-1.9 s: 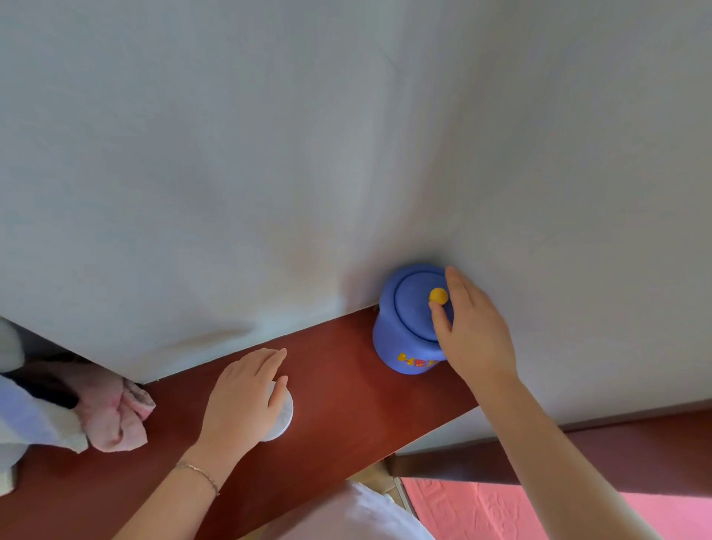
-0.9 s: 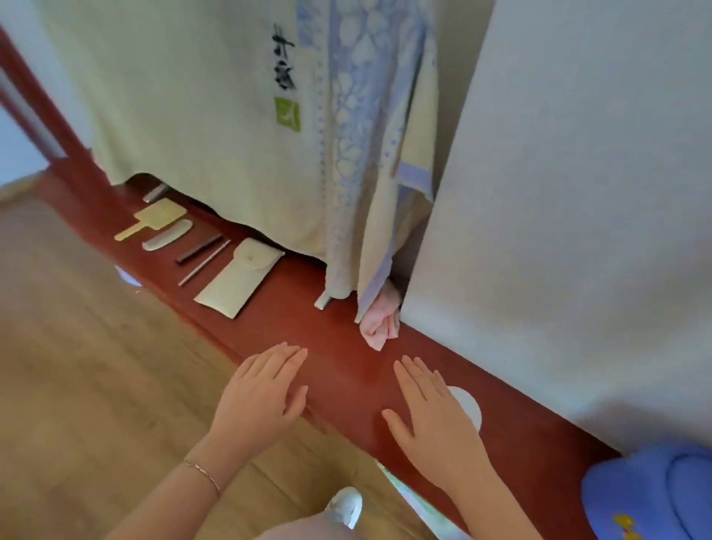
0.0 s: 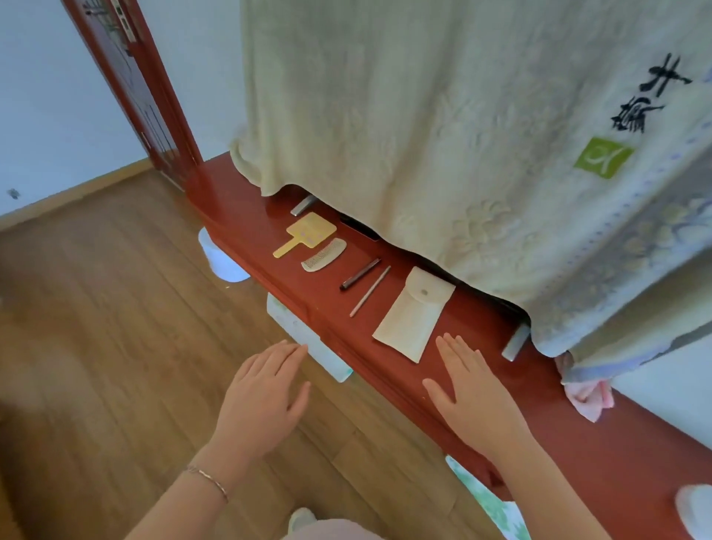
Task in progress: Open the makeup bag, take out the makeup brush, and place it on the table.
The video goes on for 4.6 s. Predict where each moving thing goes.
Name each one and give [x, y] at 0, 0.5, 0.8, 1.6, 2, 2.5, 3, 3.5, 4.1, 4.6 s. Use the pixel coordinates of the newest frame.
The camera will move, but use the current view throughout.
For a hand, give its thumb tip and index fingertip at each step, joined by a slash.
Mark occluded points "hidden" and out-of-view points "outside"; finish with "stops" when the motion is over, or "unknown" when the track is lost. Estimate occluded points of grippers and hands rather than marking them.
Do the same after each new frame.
cream makeup brush pouch: [414, 314] [414, 314] [414, 314] [415, 310] [415, 313] [416, 317] [402, 328] [401, 320] [382, 310] [393, 315]
makeup brush in clear sleeve: hidden hidden hidden hidden hidden hidden hidden hidden [455, 276] [431, 256]
left hand: [307, 383]/[303, 357] [356, 345]/[358, 327] [387, 336]/[391, 315] [407, 358]/[414, 315] [419, 332]/[415, 283] [411, 338]/[411, 289] [392, 341]/[400, 292] [396, 337]/[402, 292] [380, 323]/[379, 284] [392, 328]/[389, 289]
right hand: [423, 373]/[436, 328] [419, 349]/[437, 315] [433, 330]/[448, 303] [428, 320]/[423, 295] [438, 311]/[433, 299] [478, 286]/[471, 296] [469, 308]/[471, 300] [434, 305]/[440, 307] [522, 308]/[516, 312] [456, 293]/[459, 294]

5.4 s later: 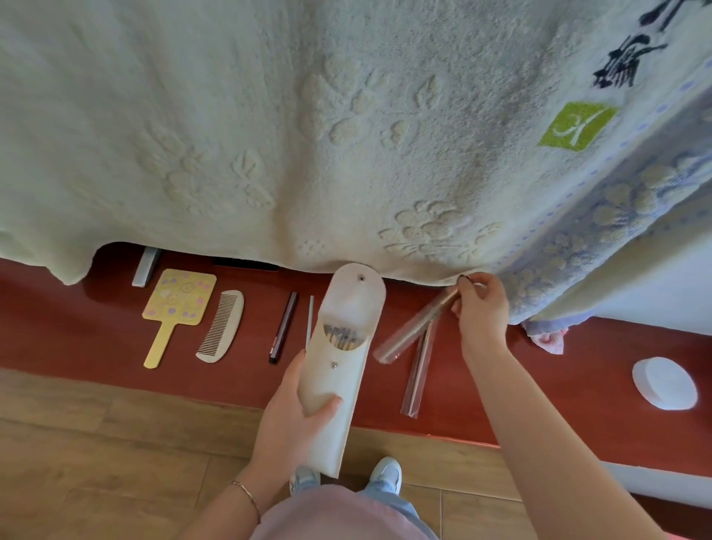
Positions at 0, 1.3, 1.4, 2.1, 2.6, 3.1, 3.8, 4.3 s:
cream makeup brush pouch: [333, 382] [349, 377] [350, 378] [361, 369] [365, 346] [360, 351] [353, 351] [353, 351]
makeup brush in clear sleeve: [418, 324] [393, 368] stops
thin white makeup pencil: [309, 328] [309, 328] [309, 328] [309, 328] [309, 328] [309, 328] [291, 329] [300, 363]
left hand: [341, 395]/[308, 346] [336, 350]/[333, 346] [334, 344]/[334, 344] [363, 328]/[363, 327] [365, 308]/[357, 312] [319, 348]/[305, 339] [310, 353]/[304, 342] [318, 380]/[315, 369]
right hand: [461, 279]/[463, 279] [372, 346]/[358, 340] [373, 345]/[360, 339] [369, 336]/[384, 304] [375, 320]/[394, 289] [369, 328]/[386, 298] [353, 325]/[356, 299] [336, 308]/[331, 314]

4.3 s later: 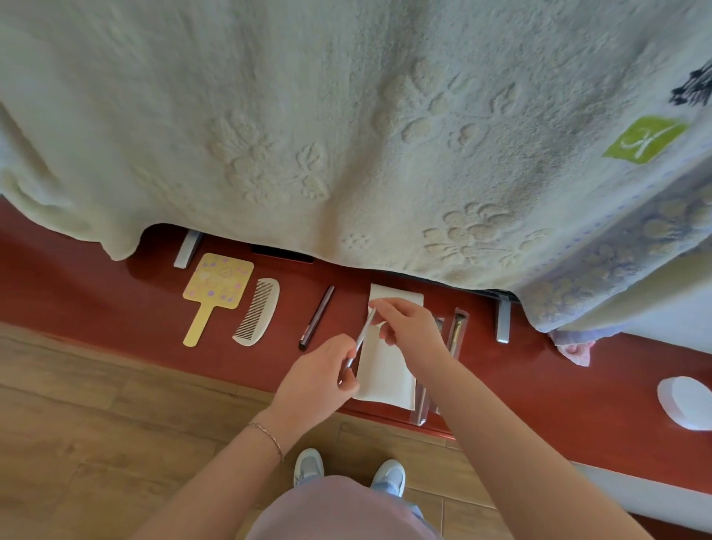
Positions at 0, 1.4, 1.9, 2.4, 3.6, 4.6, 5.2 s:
thin white makeup pencil: [357, 346] [331, 329] [329, 330] [319, 347] stops
dark maroon makeup pen: [316, 317] [316, 317] [316, 317] [317, 313] [311, 319] [286, 324] [291, 307]
left hand: [353, 370]/[353, 359] [331, 356]/[329, 343] [331, 366]/[320, 357] [317, 322]/[303, 317] [314, 329]/[313, 324] [292, 335]/[283, 327] [301, 325]/[294, 310]
right hand: [375, 302]/[369, 307] [353, 280]/[352, 281] [349, 280]/[350, 278] [379, 294]/[370, 287] [331, 288]/[322, 297] [313, 281]/[316, 275] [324, 274]/[329, 264]

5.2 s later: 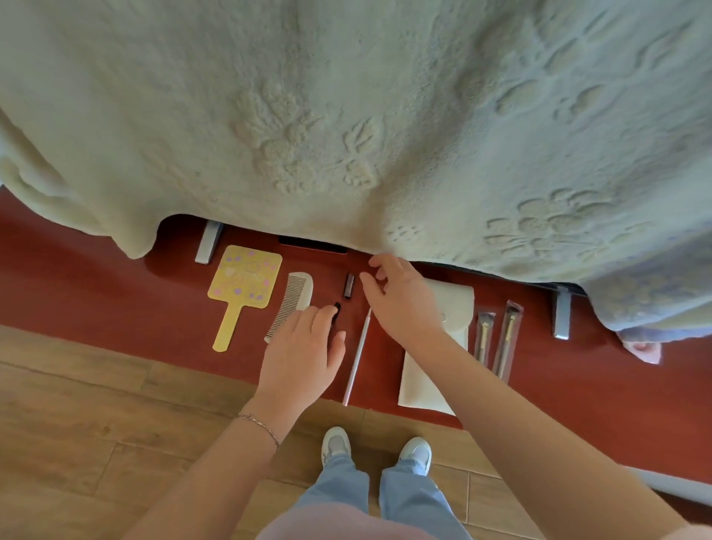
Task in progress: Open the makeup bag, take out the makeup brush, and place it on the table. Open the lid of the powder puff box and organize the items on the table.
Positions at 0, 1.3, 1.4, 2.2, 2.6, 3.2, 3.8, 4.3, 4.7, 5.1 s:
white round powder puff box: outside outside outside outside outside outside outside [585, 400] [568, 390] [568, 388]
dark maroon makeup pen: [335, 315] hidden hidden hidden hidden hidden [320, 340] stops
left hand: [341, 329]/[331, 311] outside outside outside outside outside [702, 372]/[707, 382] [550, 412]/[563, 404] [537, 401]/[558, 393] [556, 414]/[545, 393]
right hand: [365, 271]/[369, 258] outside outside outside outside outside outside [658, 354]/[633, 370] [625, 344]/[613, 368] [667, 363]/[629, 353]

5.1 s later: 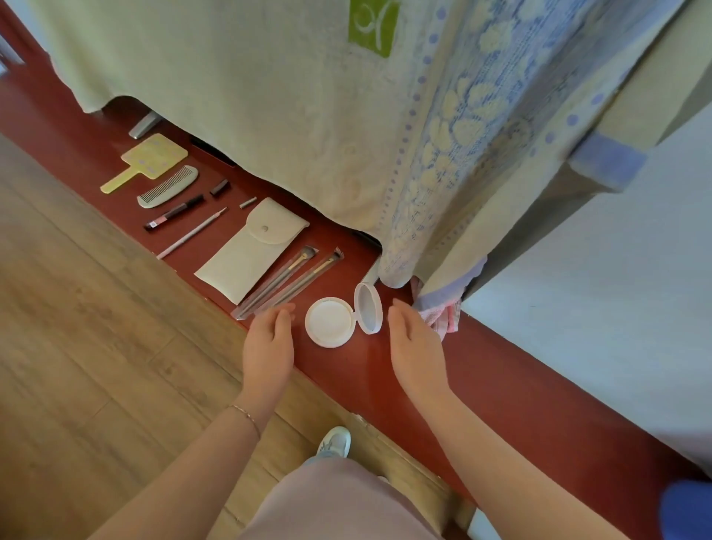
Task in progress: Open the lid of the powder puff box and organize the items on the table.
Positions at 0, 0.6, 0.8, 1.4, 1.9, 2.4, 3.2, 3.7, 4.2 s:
white round powder puff box: [330, 322] [330, 322] [330, 322] [330, 322] [330, 322] [330, 322] [312, 301] [285, 252] [285, 252]
makeup brush in clear sleeve: [299, 285] [299, 285] [299, 285] [299, 285] [299, 285] [305, 292] [310, 296] [311, 282] [314, 283]
makeup brush in clear sleeve: [275, 283] [275, 283] [275, 283] [275, 283] [275, 283] [282, 277] [287, 275] [283, 276] [292, 282]
left hand: [283, 311]/[296, 302] [252, 313]/[259, 300] [243, 283]/[255, 273] [237, 288]/[253, 262] [228, 307]/[255, 264] [253, 324]/[274, 290] [266, 339]/[292, 311] [239, 290]/[256, 258] [244, 294]/[261, 261]
right hand: [391, 310]/[385, 305] [295, 365]/[305, 335] [272, 314]/[282, 293] [259, 323]/[289, 295] [272, 336]/[294, 307] [278, 344]/[299, 310] [307, 335]/[341, 304] [251, 293]/[274, 265] [258, 312]/[286, 286]

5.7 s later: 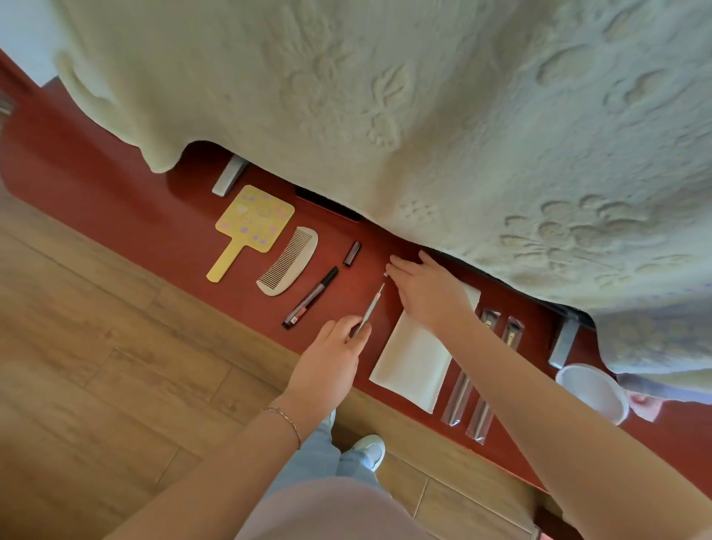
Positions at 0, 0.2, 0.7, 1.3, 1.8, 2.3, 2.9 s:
dark maroon makeup pen: [310, 297] [310, 297] [317, 292] [335, 306] [337, 303] [328, 321] [328, 321]
dark maroon pen cap: [352, 254] [352, 254] [352, 254] [361, 268] [362, 267] hidden hidden
cream comb: [288, 261] [288, 261] [288, 261] [288, 261] [288, 261] [305, 266] [302, 272]
left hand: [352, 364]/[365, 333] [355, 363]/[367, 333] [317, 322]/[323, 296] [324, 339]/[341, 310] [326, 323]/[331, 300] [308, 307]/[303, 283] [269, 277]/[262, 248]
right hand: [411, 297]/[394, 272] [410, 299]/[395, 275] [376, 270]/[363, 254] [366, 268]/[352, 256] [368, 269]/[349, 248] [326, 270]/[311, 251] [319, 277]/[305, 253]

